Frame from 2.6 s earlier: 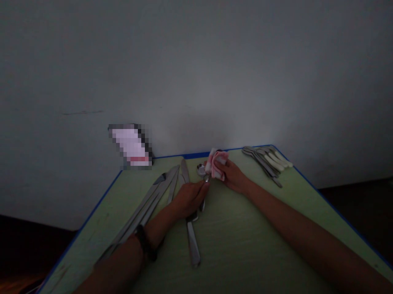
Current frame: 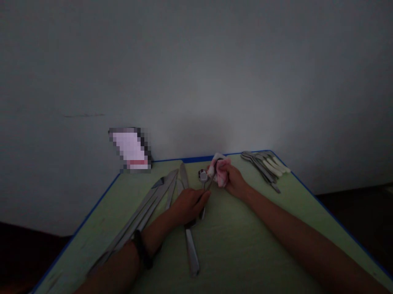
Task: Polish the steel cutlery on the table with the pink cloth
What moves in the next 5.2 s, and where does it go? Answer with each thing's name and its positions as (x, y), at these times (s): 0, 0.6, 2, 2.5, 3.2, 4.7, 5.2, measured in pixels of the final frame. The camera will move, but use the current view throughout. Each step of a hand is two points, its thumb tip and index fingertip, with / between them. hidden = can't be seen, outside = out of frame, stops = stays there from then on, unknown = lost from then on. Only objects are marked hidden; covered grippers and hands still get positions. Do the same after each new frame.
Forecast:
pink and white cloth: (219, 169) (220, 167) (224, 165) (220, 166) (219, 168) (210, 189) (219, 187)
left hand: (211, 194)/(203, 207) (211, 197)/(205, 206) (211, 196)/(208, 202) (212, 196)/(207, 203) (211, 196)/(207, 201) (194, 174)/(191, 192) (184, 170)/(194, 168)
right hand: (219, 167)/(216, 165) (222, 160)/(215, 163) (233, 154)/(225, 155) (217, 163)/(215, 165) (217, 163)/(215, 167) (207, 190)/(211, 194) (214, 187)/(219, 192)

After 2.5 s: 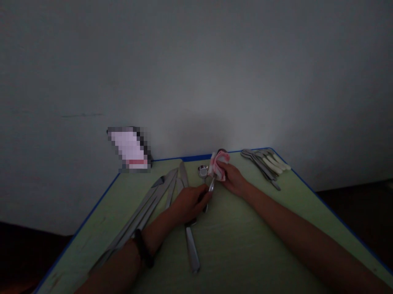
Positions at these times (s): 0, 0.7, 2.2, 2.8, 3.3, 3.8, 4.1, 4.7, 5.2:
pink and white cloth: (219, 165) (218, 166) (209, 187) (218, 186) (216, 187) stops
left hand: (211, 195)/(206, 202) (211, 195)/(206, 200) (193, 174)/(190, 191) (183, 169)/(193, 167) (188, 170)/(195, 174) (202, 179)/(203, 181) (203, 179)/(202, 183) stops
right hand: (217, 162)/(215, 164) (217, 162)/(214, 166) (206, 189)/(210, 193) (213, 185)/(218, 190) (212, 187)/(217, 191) unknown

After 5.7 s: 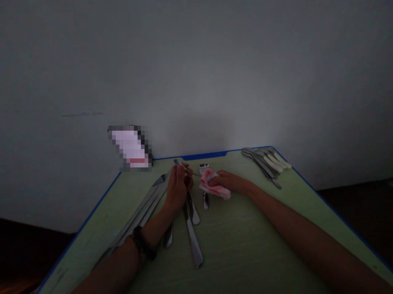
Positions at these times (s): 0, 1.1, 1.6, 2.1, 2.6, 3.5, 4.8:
long steel spoon: (199, 176) (198, 176) (198, 176) (202, 178) (213, 184) (202, 179) (207, 179)
left hand: (182, 167)/(189, 168) (181, 165)/(184, 164) (181, 165)/(183, 162) (191, 169)/(191, 164) (204, 177)/(202, 175) (191, 167)/(190, 169) (200, 175)/(191, 159)

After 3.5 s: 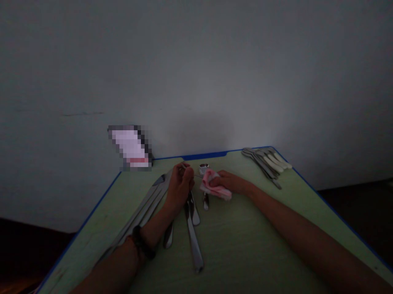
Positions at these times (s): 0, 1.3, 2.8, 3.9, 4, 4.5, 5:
left hand: (191, 167)/(190, 168) (200, 174)/(191, 158) (202, 177)/(193, 158) (203, 179)/(195, 161) stops

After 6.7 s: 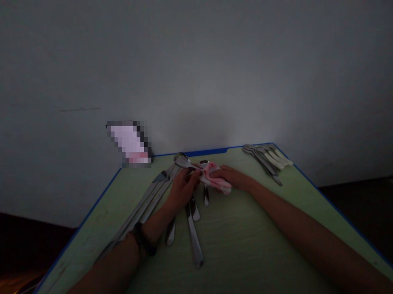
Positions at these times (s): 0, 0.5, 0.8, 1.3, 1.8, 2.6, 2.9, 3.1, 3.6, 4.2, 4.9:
pink and white cloth: (214, 179) (214, 177) (212, 180) (221, 161) (221, 161) (221, 159) (221, 156) (221, 157) (217, 155) (216, 160) (216, 162)
long steel spoon: (201, 171) (190, 167) (187, 166) (191, 167) (194, 169) (199, 172) (205, 177) (206, 178) (205, 176) (207, 178) (205, 181)
left hand: (201, 171)/(202, 171) (190, 166)/(192, 167) (194, 167)/(196, 170) (196, 173)/(200, 180) (196, 174)/(201, 182) (198, 178)/(202, 186) (204, 184)/(206, 193) (205, 183)/(207, 192) (203, 181)/(208, 187) (205, 184)/(209, 191) (205, 185)/(207, 192)
right hand: (211, 176)/(212, 183) (210, 175)/(212, 181) (207, 179)/(209, 183) (225, 154)/(220, 154) (223, 156)/(221, 155) (221, 158)/(216, 156) (219, 159)/(217, 154) (226, 156)/(223, 155) (226, 154)/(220, 161) (215, 159)/(211, 166) (217, 160)/(215, 161)

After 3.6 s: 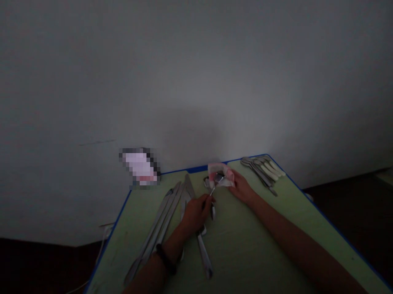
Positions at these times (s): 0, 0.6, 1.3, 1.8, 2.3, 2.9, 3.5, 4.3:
pink and white cloth: (221, 174) (221, 180) (221, 181) (219, 180) (222, 183) (222, 181) (225, 180) (227, 176)
left hand: (211, 199)/(214, 202) (213, 201)/(216, 206) (213, 202)/(214, 208) (211, 197)/(215, 202) (215, 202)/(216, 206) (218, 204)/(217, 210) (213, 199)/(211, 210) (216, 204)/(214, 213)
right hand: (229, 172)/(224, 179) (220, 179)/(217, 185) (221, 180)/(220, 179) (226, 175)/(220, 176) (224, 176)/(218, 182) (222, 178)/(220, 177) (223, 177)/(221, 176) (225, 173)/(223, 173)

